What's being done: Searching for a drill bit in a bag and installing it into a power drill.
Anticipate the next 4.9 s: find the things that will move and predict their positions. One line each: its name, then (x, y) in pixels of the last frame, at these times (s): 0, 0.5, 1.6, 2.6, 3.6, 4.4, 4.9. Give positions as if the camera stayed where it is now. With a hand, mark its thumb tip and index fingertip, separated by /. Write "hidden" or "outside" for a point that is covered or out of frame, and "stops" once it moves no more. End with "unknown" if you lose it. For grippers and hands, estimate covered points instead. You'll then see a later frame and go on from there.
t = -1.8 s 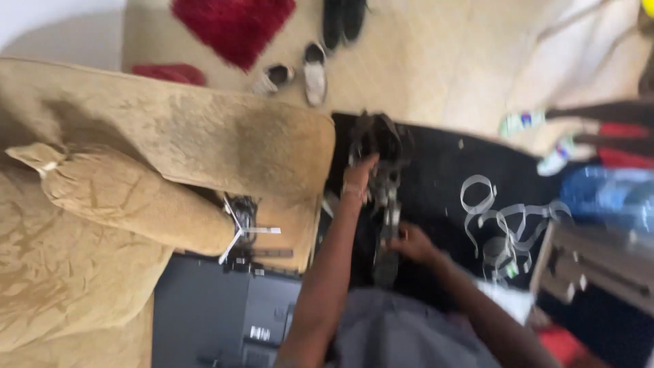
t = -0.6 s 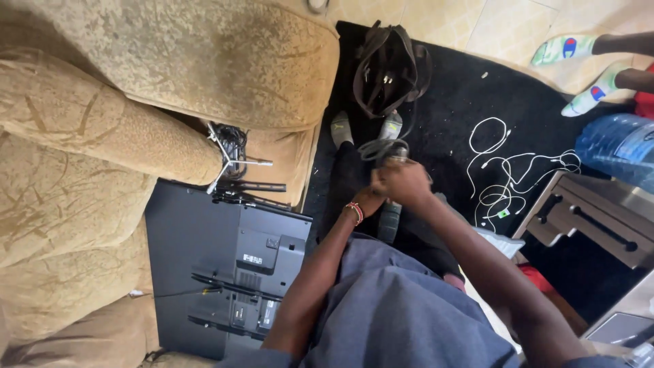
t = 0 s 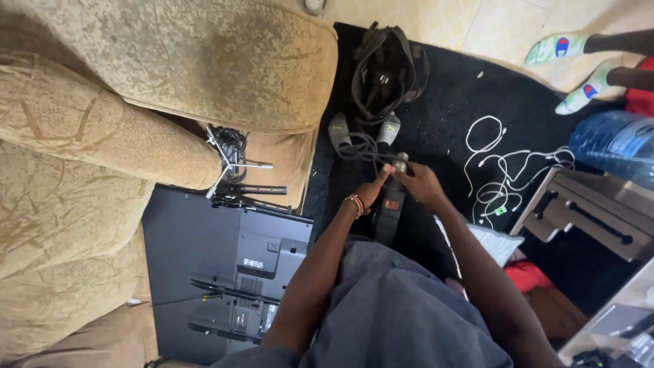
dark green power drill: (391, 201) (395, 201) (363, 206) (364, 207) (365, 202) (364, 197) (361, 197)
silver drill bit: hidden hidden (384, 141) (373, 135) (370, 132) (361, 131) (361, 132)
left hand: (389, 165)/(382, 190) (386, 181)/(378, 196) (370, 156)/(374, 143) (374, 180)/(369, 167) (374, 179)/(367, 170) (377, 170)/(358, 163) (367, 168)/(357, 158)
right hand: (396, 171)/(402, 178) (394, 165)/(403, 177) (382, 146)/(378, 150) (370, 136)/(367, 140) (369, 140)/(367, 143) (355, 143)/(368, 144) (360, 140)/(364, 146)

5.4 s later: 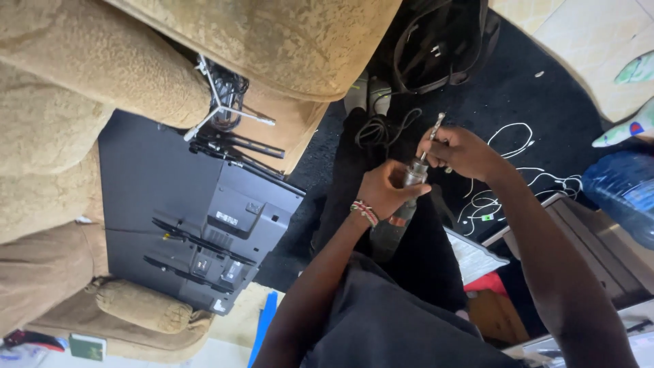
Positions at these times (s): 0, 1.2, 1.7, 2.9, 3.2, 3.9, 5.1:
silver drill bit: (432, 136) (427, 135) (425, 132) (405, 135) (403, 131) (404, 128) (410, 131)
metal chuck key: hidden (461, 173) (429, 178) (427, 175) (417, 174) (436, 167) (415, 170)
left hand: (432, 192)/(414, 174) (417, 149)/(425, 171) (416, 147)/(420, 175) (413, 168)/(410, 167) (404, 154)/(403, 166) (406, 149)/(407, 163) (405, 144)/(409, 164)
right hand: (423, 142)/(424, 153) (449, 180)/(444, 167) (429, 179)/(430, 172) (413, 181)/(428, 157) (402, 191)/(417, 168) (433, 174)/(444, 188) (415, 162)/(417, 153)

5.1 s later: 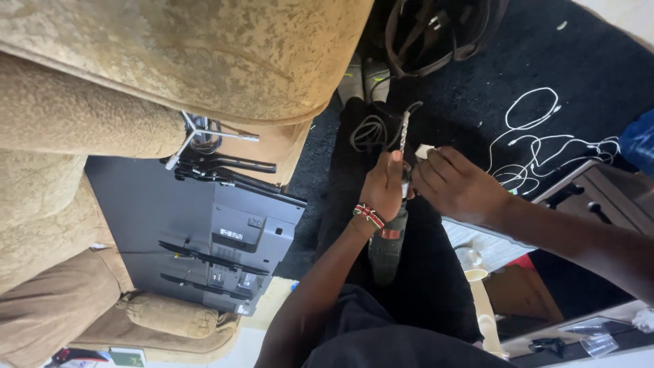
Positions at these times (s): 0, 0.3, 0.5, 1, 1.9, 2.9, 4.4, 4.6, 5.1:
dark green power drill: (388, 233) (390, 233) (395, 234) (403, 235) (398, 235) (388, 240) (393, 232) stops
silver drill bit: (404, 133) (393, 132) (398, 135) (400, 135) (406, 131) (392, 146) (387, 131) (393, 135) (393, 137)
left hand: (398, 152)/(407, 169) (389, 149)/(402, 168) (402, 159)/(401, 172) (410, 160)/(407, 165) (399, 145)/(419, 173) (402, 171)/(407, 187) (385, 145)/(403, 178) (391, 149)/(414, 170) (392, 148)/(415, 171)
right hand: (410, 174)/(413, 163) (407, 174)/(408, 174) (413, 183)/(411, 180) (436, 160)/(422, 184) (422, 183)/(424, 169) (409, 221)/(414, 187) (412, 181)/(417, 169) (410, 181)/(413, 169) (404, 187)/(406, 173)

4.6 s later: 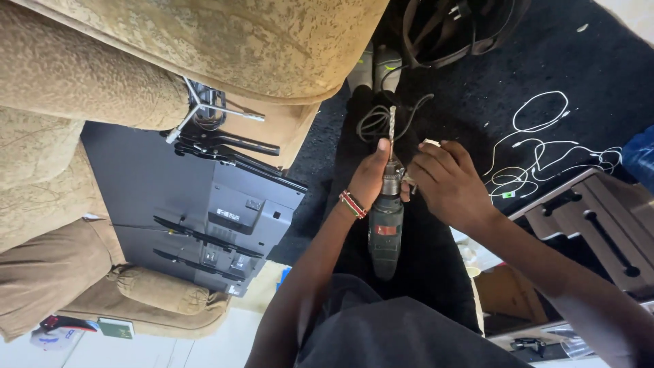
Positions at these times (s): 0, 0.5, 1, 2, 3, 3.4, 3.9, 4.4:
dark green power drill: (386, 227) (382, 229) (382, 231) (388, 226) (388, 229) (389, 232) (388, 236) (398, 236)
silver drill bit: (392, 127) (392, 129) (386, 133) (396, 122) (400, 132) (395, 139) (392, 141) (412, 142)
metal chuck key: (409, 177) hidden hidden (445, 169) hidden hidden hidden (428, 192)
left hand: (389, 141)/(410, 165) (391, 140)/(411, 166) (405, 149)/(402, 171) (399, 140)/(401, 165) (418, 148)/(414, 174) (406, 159)/(412, 179) (397, 167)/(407, 168) (420, 167)/(418, 175)
right hand: (406, 174)/(410, 164) (400, 180)/(403, 167) (390, 202)/(400, 168) (463, 155)/(443, 172) (406, 178)/(414, 164) (404, 213)/(411, 174) (400, 211)/(414, 179) (422, 210)/(438, 186)

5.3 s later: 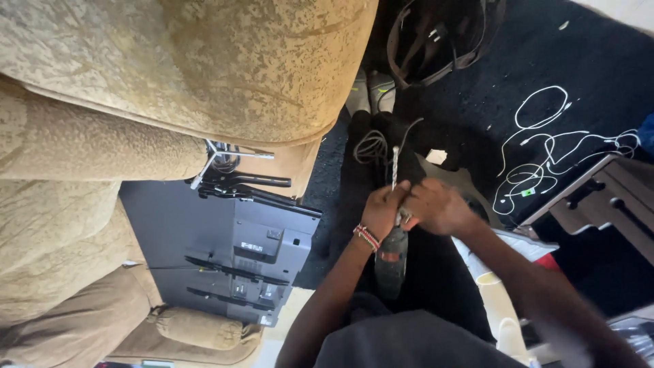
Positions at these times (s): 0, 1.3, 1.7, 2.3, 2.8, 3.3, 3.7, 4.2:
dark green power drill: (390, 255) (388, 260) (398, 261) (412, 261) (410, 256) (411, 260) (403, 247) (406, 243)
silver drill bit: (394, 167) (375, 175) (381, 163) (401, 164) (409, 160) (418, 165) (386, 157) (400, 150)
metal chuck key: (405, 215) (391, 220) hidden hidden hidden hidden (424, 200) (444, 181)
left hand: (407, 186)/(409, 201) (398, 195)/(398, 198) (387, 177)/(403, 208) (409, 179)/(414, 205) (417, 175)/(421, 201) (432, 182)/(432, 209) (403, 171)/(403, 190) (409, 169)/(412, 178)
right hand: (400, 229)/(416, 207) (384, 239)/(397, 211) (401, 194)/(416, 184) (432, 188)/(428, 176) (427, 201)/(433, 194) (433, 211)/(437, 199) (432, 198)/(431, 203) (460, 181)/(451, 182)

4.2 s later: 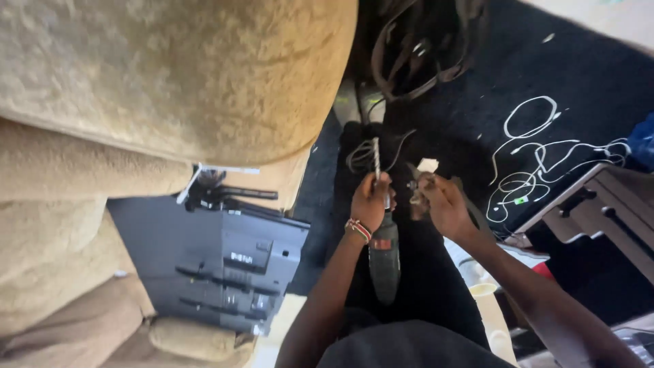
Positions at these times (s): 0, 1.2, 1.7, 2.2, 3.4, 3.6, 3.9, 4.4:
dark green power drill: (383, 247) (374, 255) (377, 255) (375, 256) (378, 260) (378, 259) (385, 258) (385, 242)
silver drill bit: (376, 157) (367, 168) (378, 167) (377, 169) (369, 171) (364, 168) (366, 169) (373, 158)
metal chuck key: (416, 186) (385, 208) (403, 198) (386, 200) hidden hidden hidden (432, 121)
left hand: (384, 175)/(389, 183) (365, 176)/(388, 194) (382, 196)/(387, 198) (376, 182)/(393, 197) (386, 187)/(388, 190) (375, 181)/(384, 195) (376, 177)/(382, 202) (400, 197)/(394, 206)
right hand: (431, 186)/(423, 187) (388, 207)/(386, 200) (399, 203)/(403, 196) (388, 198)/(388, 189) (379, 223)/(383, 202) (380, 227)/(387, 201) (385, 215)/(389, 205) (428, 129)/(427, 136)

